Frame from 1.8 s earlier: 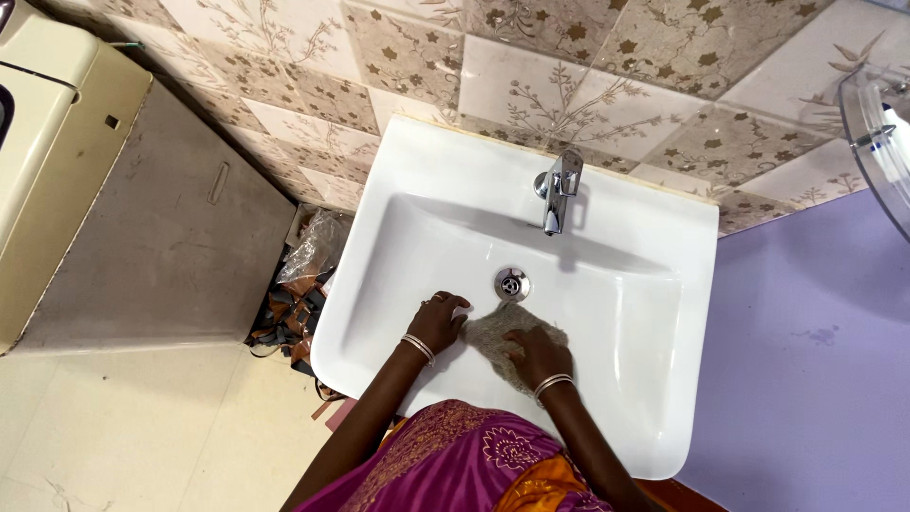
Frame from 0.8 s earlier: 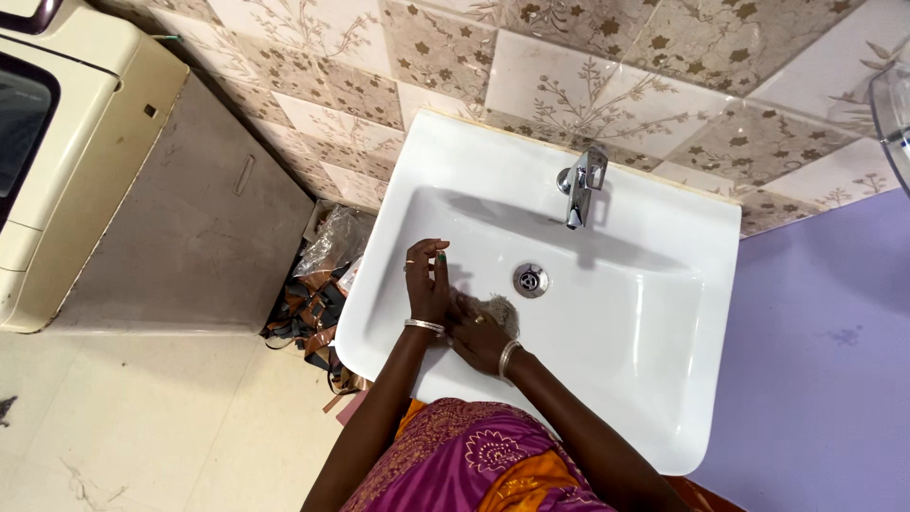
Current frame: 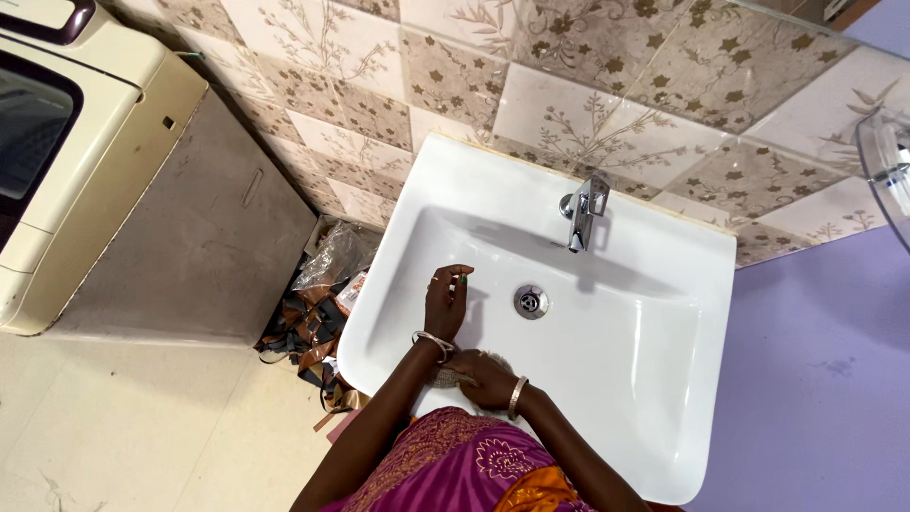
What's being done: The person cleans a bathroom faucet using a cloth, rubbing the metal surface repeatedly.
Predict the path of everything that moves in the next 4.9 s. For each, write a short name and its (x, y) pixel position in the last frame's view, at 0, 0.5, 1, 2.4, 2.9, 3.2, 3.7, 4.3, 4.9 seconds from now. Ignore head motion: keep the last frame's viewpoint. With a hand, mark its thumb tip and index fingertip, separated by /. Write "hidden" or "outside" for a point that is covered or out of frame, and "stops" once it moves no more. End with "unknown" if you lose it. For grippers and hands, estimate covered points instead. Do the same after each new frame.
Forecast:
grey mesh cleaning cloth: (466, 368) (597, 238) (567, 196) (583, 190) (581, 207) (566, 232) (551, 253) (549, 260) (559, 254)
left hand: (463, 276)/(469, 271) (469, 280)/(476, 276) (470, 285)/(476, 282) (478, 299)/(484, 297) (477, 300)/(482, 297) (481, 302)/(487, 299) (481, 304)/(486, 301) (483, 307)/(488, 304) (483, 309)/(488, 309)
right hand: (463, 379)/(445, 365) (614, 251)/(612, 212) (574, 194)/(570, 172) (572, 215)/(571, 182) (581, 230)/(580, 193) (553, 262)/(553, 235) (570, 219)/(603, 205) (570, 221)/(560, 223) (556, 211)/(587, 199)

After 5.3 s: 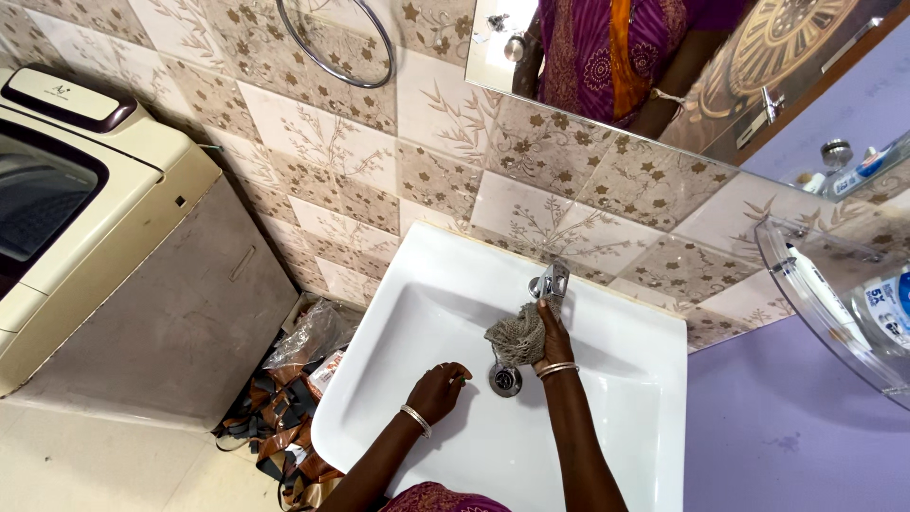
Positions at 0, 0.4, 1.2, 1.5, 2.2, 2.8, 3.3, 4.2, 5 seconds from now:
grey mesh cleaning cloth: (518, 337) (535, 391) (540, 262) (545, 269) (539, 259) (558, 296) (526, 356) (537, 269) (558, 282)
left hand: (461, 378)/(465, 378) (464, 385)/(467, 386) (458, 383)/(462, 383) (463, 385)/(465, 385) (465, 390)/(467, 393) (467, 395)/(470, 397) stops
right hand: (540, 303)/(535, 300) (534, 347)/(545, 348) (541, 263)/(547, 249) (538, 271)/(547, 258) (551, 251)/(552, 254) (580, 276)/(556, 279) (558, 331)/(535, 323) (539, 265)/(546, 255) (517, 298)/(525, 280)

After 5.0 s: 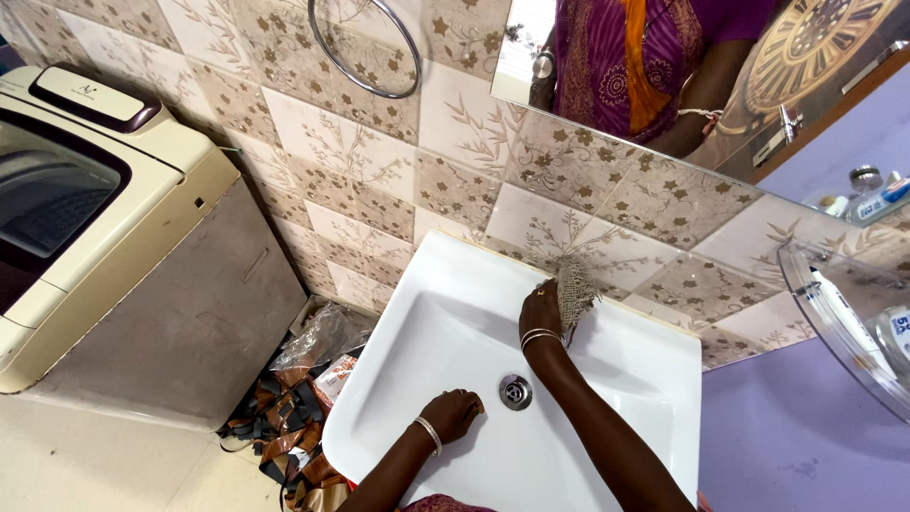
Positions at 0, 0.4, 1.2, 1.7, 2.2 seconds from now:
grey mesh cleaning cloth: (572, 296) (553, 320) (542, 331) stops
right hand: (530, 311)/(539, 292) (519, 364)/(511, 344) (530, 340)/(524, 325) (554, 319)/(569, 292) (553, 301)/(564, 308)

